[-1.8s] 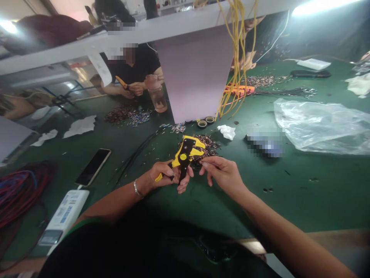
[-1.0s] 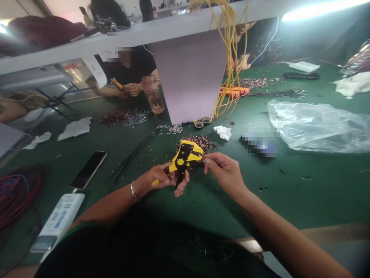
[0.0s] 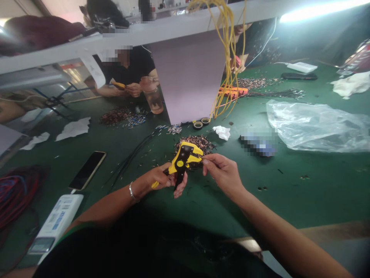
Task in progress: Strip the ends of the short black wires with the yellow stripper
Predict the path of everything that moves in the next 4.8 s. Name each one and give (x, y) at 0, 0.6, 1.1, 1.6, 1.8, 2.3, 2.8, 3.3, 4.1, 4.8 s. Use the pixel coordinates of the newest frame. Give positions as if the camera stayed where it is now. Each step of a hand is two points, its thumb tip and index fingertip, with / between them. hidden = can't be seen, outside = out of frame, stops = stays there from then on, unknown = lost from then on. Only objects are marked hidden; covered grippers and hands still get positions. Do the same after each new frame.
left hand: (170, 187)/(184, 183) (171, 187)/(184, 182) (173, 189)/(184, 184) (175, 188)/(183, 185) (177, 186)/(182, 184) (177, 184)/(183, 180) (176, 184)/(181, 180) (176, 182)/(182, 179) (173, 182)/(189, 174) (174, 183)/(184, 179)

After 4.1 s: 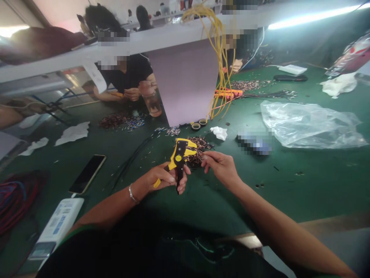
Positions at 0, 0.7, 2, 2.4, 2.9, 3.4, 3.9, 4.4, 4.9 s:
short black wire: (201, 154) (200, 154) hidden hidden hidden (187, 166) (196, 152) (198, 153) (206, 150)
left hand: (173, 182)/(189, 174) (174, 183)/(184, 178) (181, 186)/(181, 183) (180, 186)/(183, 179) (186, 192)/(187, 177) (182, 184)/(181, 180) (183, 186)/(182, 182) (184, 182)/(178, 179) (181, 182)/(181, 177)
right hand: (204, 156)/(200, 158) (203, 157)/(199, 158) (171, 176)/(175, 177) (165, 171)/(167, 173) (170, 171)/(173, 178) (190, 166)/(188, 168) (199, 155)/(194, 154) (201, 155)/(198, 156) (209, 152)/(207, 154)

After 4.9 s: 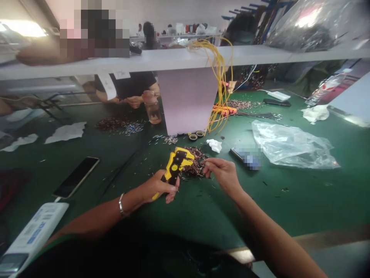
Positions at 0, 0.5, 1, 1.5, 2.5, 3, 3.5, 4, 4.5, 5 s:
yellow and black wire stripper: (175, 167) (167, 155) (173, 159) (173, 159) (183, 174) (185, 179) (183, 177) (181, 175) (185, 180) (185, 180)
short black wire: (203, 161) (196, 170) (188, 179) (201, 164) hidden hidden hidden hidden hidden hidden
left hand: (178, 191)/(178, 185) (175, 177)/(174, 170) (179, 180)/(178, 175) (175, 179)/(178, 172) (173, 186)/(181, 170) (173, 189)/(182, 171) (175, 189)/(181, 177) (179, 191)/(181, 186) (176, 190)/(180, 181) (176, 189)/(178, 185)
right hand: (205, 163)/(203, 164) (200, 171)/(196, 173) (192, 181)/(186, 183) (203, 166)/(200, 167) (194, 173)/(194, 179) (190, 180)/(194, 186) (189, 179)/(191, 186) (188, 179)/(190, 186) (189, 182)/(193, 190) (190, 182)/(196, 190)

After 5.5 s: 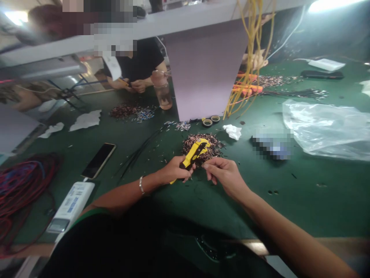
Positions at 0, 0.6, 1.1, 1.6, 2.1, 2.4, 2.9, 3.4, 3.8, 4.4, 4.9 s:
yellow and black wire stripper: (191, 157) (186, 150) (188, 148) (189, 150) (189, 148) (189, 150) (187, 152) (189, 157) (191, 158) stops
short black wire: (202, 164) (204, 156) (207, 149) (210, 151) (211, 151) (212, 152) (214, 152) (214, 154) stops
left hand: (189, 176)/(193, 168) (177, 170)/(195, 165) (180, 177)/(196, 159) (177, 176)/(197, 162) (176, 178)/(195, 164) (177, 180)/(198, 160) (173, 180)/(198, 162) (173, 185)/(199, 168) (175, 187)/(201, 171) (179, 187)/(200, 171) (179, 187)/(198, 174)
right hand: (202, 165)/(203, 169) (206, 159)/(204, 159) (210, 155)/(210, 151) (210, 153)/(210, 154) (209, 155)/(210, 151) (209, 155)/(211, 154) (219, 153)/(219, 153) (217, 156)/(217, 156) (216, 158)/(215, 158) stops

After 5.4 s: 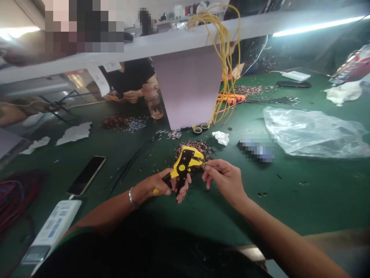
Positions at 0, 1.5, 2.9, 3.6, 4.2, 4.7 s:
left hand: (170, 196)/(189, 183) (186, 187)/(184, 180) (175, 181)/(189, 180) (174, 191)/(187, 183) stops

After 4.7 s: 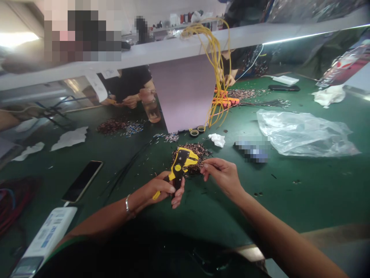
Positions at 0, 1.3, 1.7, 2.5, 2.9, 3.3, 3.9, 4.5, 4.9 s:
left hand: (176, 192)/(182, 187) (175, 194)/(185, 187) (176, 195)/(185, 188) (176, 195)/(184, 189) (177, 195)/(182, 189) (179, 193)/(182, 189) (179, 195)/(182, 189) (183, 189)/(178, 188) (183, 191)/(180, 188)
right hand: (204, 165)/(203, 167) (206, 167)/(204, 169) (205, 167)/(204, 169) (206, 167)/(204, 169) (206, 167)/(204, 169) (205, 166)/(203, 168) (200, 167)/(199, 165) (161, 181)/(170, 179) (164, 177)/(169, 182)

